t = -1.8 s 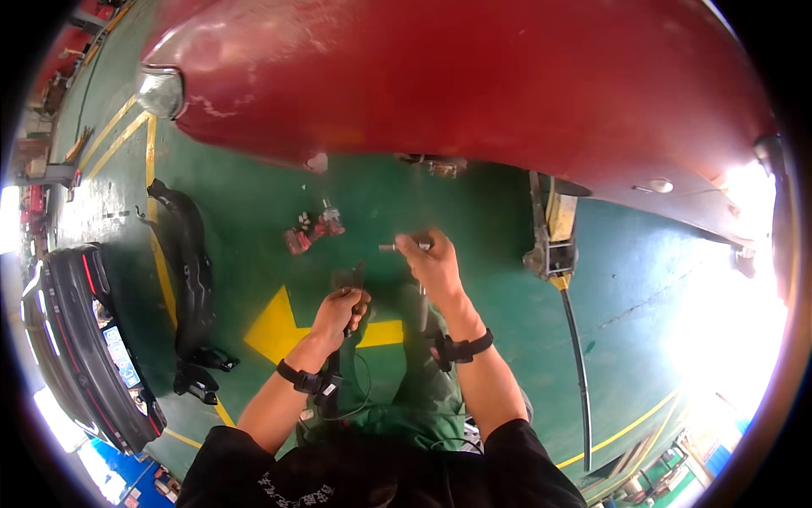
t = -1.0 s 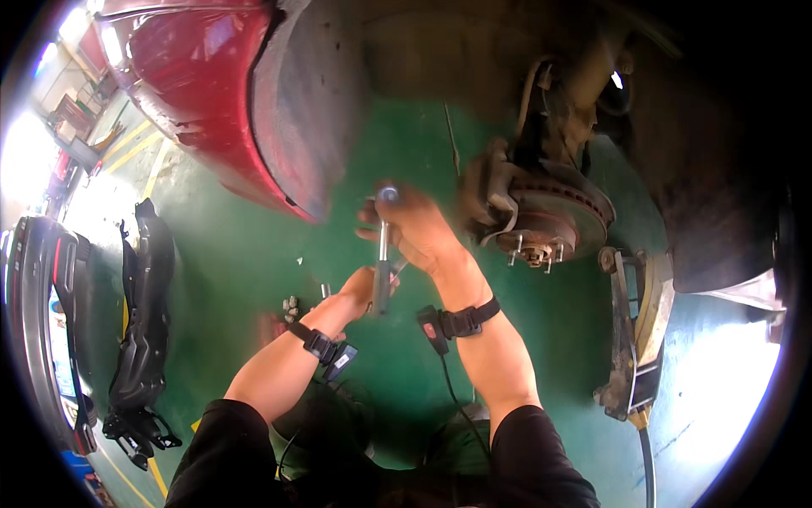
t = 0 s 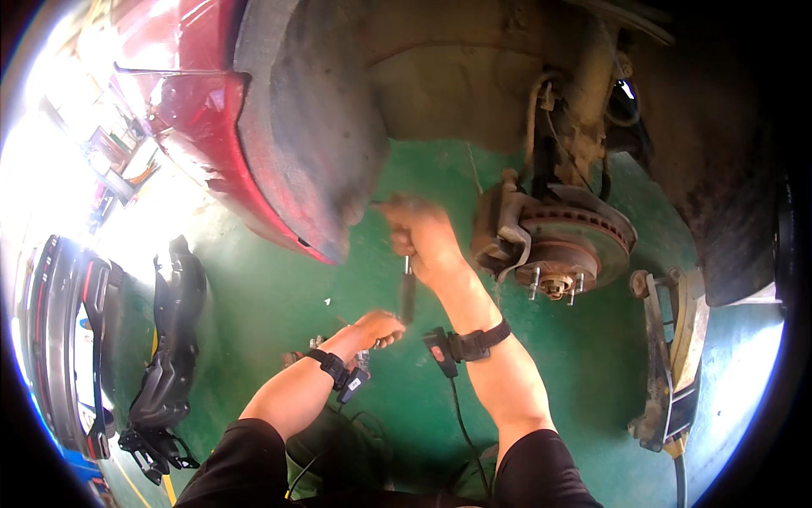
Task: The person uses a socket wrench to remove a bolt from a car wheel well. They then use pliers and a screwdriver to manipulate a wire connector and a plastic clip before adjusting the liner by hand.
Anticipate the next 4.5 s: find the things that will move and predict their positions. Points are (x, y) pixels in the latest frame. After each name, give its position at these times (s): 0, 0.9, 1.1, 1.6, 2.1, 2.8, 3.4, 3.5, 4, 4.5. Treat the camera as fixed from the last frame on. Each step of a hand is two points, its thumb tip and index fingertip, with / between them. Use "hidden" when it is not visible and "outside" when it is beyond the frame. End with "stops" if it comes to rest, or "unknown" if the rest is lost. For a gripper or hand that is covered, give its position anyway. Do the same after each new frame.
chrome ratchet socket wrench: (407, 264) (460, 227) (489, 226) (558, 228) (740, 236) (730, 260) (732, 280) stops
metal pliers: hidden (405, 351) (406, 349) (414, 363) (410, 359) (431, 362) (434, 368) (433, 367) (432, 367) (441, 358)
left hand: (404, 327)/(399, 334) (398, 348)/(394, 356) (392, 344)/(389, 349) (396, 349)/(399, 352) (391, 338)/(393, 340) (413, 322)/(415, 324) (415, 327)/(416, 330) (413, 326)/(413, 330) (413, 326)/(413, 328) (417, 321)/(416, 324)
right hand: (388, 209)/(393, 204) (545, 121)/(515, 96) (590, 115)/(557, 96) (661, 146)/(642, 155) unknown

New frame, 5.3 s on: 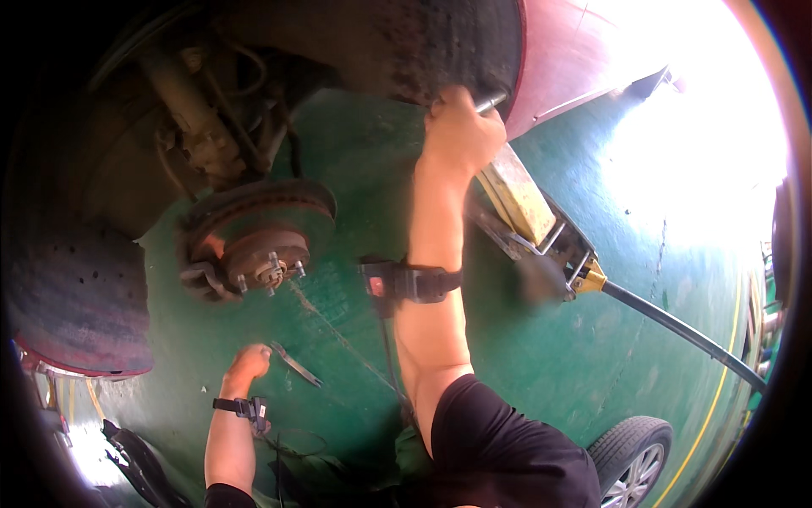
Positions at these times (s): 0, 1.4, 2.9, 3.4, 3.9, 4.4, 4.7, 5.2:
chrome ratchet socket wrench: (480, 108) (474, 141) (495, 164) (472, 117) (487, 113) (480, 115) (485, 112) (487, 124)
left hand: (266, 350)/(268, 354) (487, 154)/(472, 128) (494, 112)/(494, 125) (492, 109)/(476, 116) (494, 115)/(474, 111) (491, 111)/(469, 110) (491, 110)/(470, 111) (483, 128)/(474, 104)
right hand: (453, 93)/(451, 97) (505, 95)/(476, 108) (652, 133)/(644, 124) (653, 121)/(638, 112) (631, 117)/(618, 112) (613, 117)/(600, 111) (610, 114)/(597, 107) (594, 120)/(581, 115)

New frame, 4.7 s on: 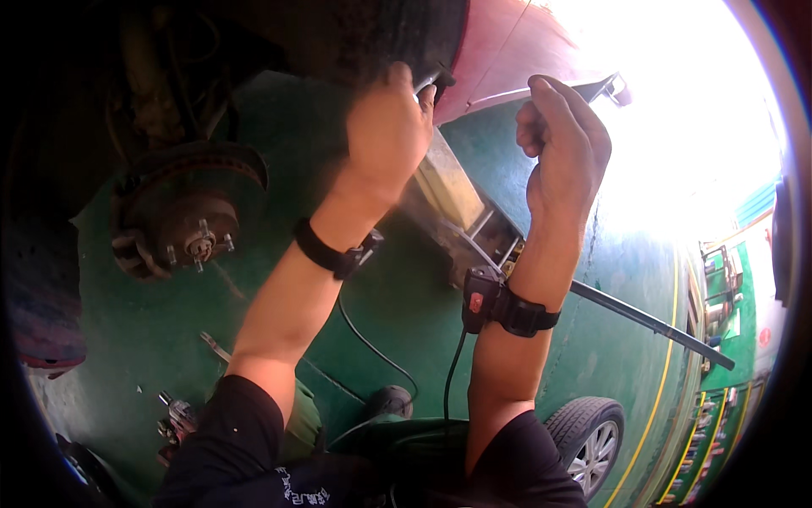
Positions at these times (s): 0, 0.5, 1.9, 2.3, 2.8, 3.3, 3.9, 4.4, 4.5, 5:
chrome ratchet socket wrench: (421, 89) (423, 100) (419, 137) (405, 98) (418, 139) (426, 149) (410, 90) stops
left hand: (427, 88)/(407, 88) (418, 104)/(412, 81) (432, 100)/(419, 94) (427, 101)/(415, 88) (422, 88)/(408, 90) (412, 98)/(396, 92) (424, 100)/(410, 99) (423, 91)/(415, 94) (424, 91)/(413, 87) (413, 92)/(403, 83)
right hand: (540, 83)/(529, 81) (526, 91)/(514, 90) (506, 99)/(496, 97) (505, 100)/(493, 99) (510, 102)/(498, 100) (506, 98)/(496, 97) (501, 98)/(493, 97) (496, 99)/(487, 98) (494, 100)/(485, 98) (489, 100)/(479, 99)

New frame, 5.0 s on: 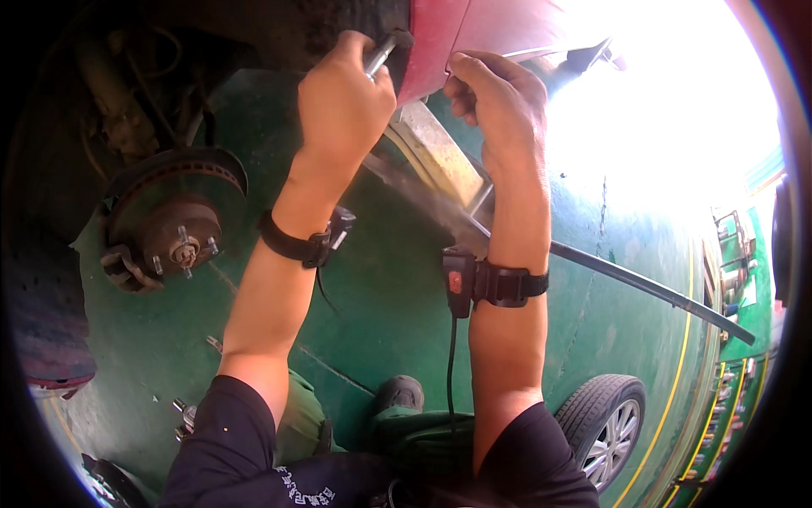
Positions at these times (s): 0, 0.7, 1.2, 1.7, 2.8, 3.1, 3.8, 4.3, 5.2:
chrome ratchet socket wrench: (377, 61) (365, 76) (353, 107) (349, 95) (303, 144) (267, 145) (201, 190) (188, 205) (259, 160)
small dark bolt: hidden (394, 44) hidden hidden (377, 61) hidden hidden hidden hidden
left hand: (378, 66)/(367, 57) (371, 83)/(343, 47) (358, 91)/(337, 58) (367, 98)/(349, 69) (298, 66)/(302, 74) (244, 48)/(248, 68) (117, 123)/(129, 136) (117, 138)/(133, 149) (265, 76)/(270, 75)
right hand: (458, 60)/(449, 62) (387, 52)/(366, 59) (366, 41)/(355, 55) (377, 45)/(361, 53) (385, 60)/(360, 62) (345, 117)/(339, 127) (306, 332)/(306, 329) (312, 327)/(302, 323) (287, 199)/(285, 195)

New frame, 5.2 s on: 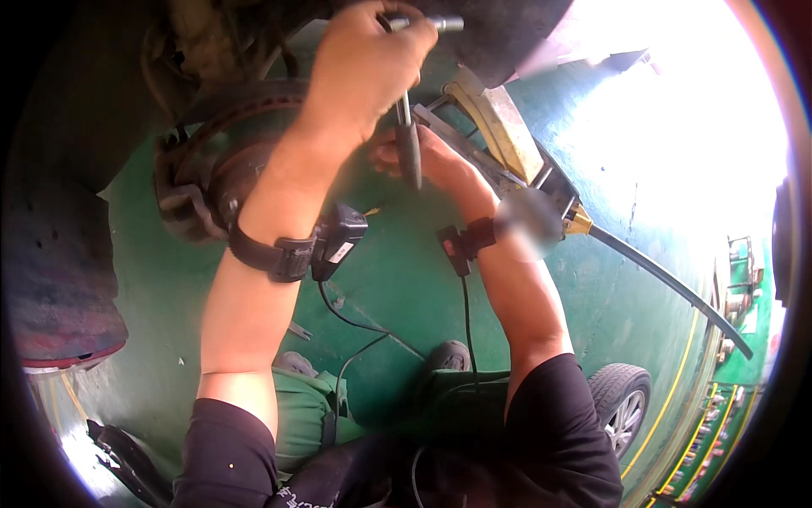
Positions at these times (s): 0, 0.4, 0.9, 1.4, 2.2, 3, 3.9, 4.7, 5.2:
chrome ratchet socket wrench: (403, 108) (443, 101) (450, 95) (460, 79) (469, 77) (460, 78) (459, 80) (474, 125) (483, 121)
left hand: (435, 26)/(427, 27) (461, 96)/(455, 91) (466, 82)/(461, 77) (471, 81)/(461, 74) (477, 80)/(467, 67) (461, 82)/(459, 63) (475, 82)/(461, 70) (469, 74)/(472, 59) (474, 91)/(456, 68)
right hand: (381, 154)/(373, 150) (441, 134)/(431, 135) (453, 150)/(441, 146) (468, 147)/(457, 144) (463, 142)/(455, 144) (455, 141)/(445, 140) (433, 146)/(429, 129) (472, 174)/(473, 182) (510, 117)/(490, 139)

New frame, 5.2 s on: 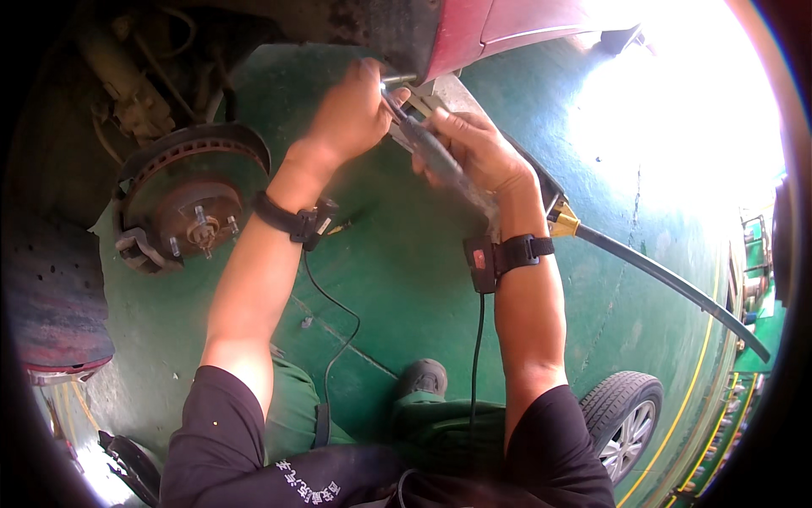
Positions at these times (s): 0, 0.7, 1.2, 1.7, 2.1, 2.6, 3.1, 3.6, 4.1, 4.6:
chrome ratchet socket wrench: (409, 124) (378, 88) (377, 88) (362, 92) (372, 90) (371, 134) (376, 83) (376, 86) (380, 91) (387, 94)
left hand: (400, 93)/(378, 71) (363, 40)/(383, 92) (361, 78)/(393, 89) (355, 74)/(384, 104) (362, 102)/(385, 65) (388, 74)/(382, 87) (397, 82)/(378, 77) (409, 85)/(391, 74) (399, 92)/(386, 83) (402, 97)/(388, 91)
right hand: (430, 115)/(416, 144) (402, 129)/(397, 133) (330, 133)/(336, 110) (324, 108)/(319, 105) (332, 124)/(349, 115) (385, 143)/(397, 151) (496, 194)/(515, 193) (483, 201)/(517, 189) stops

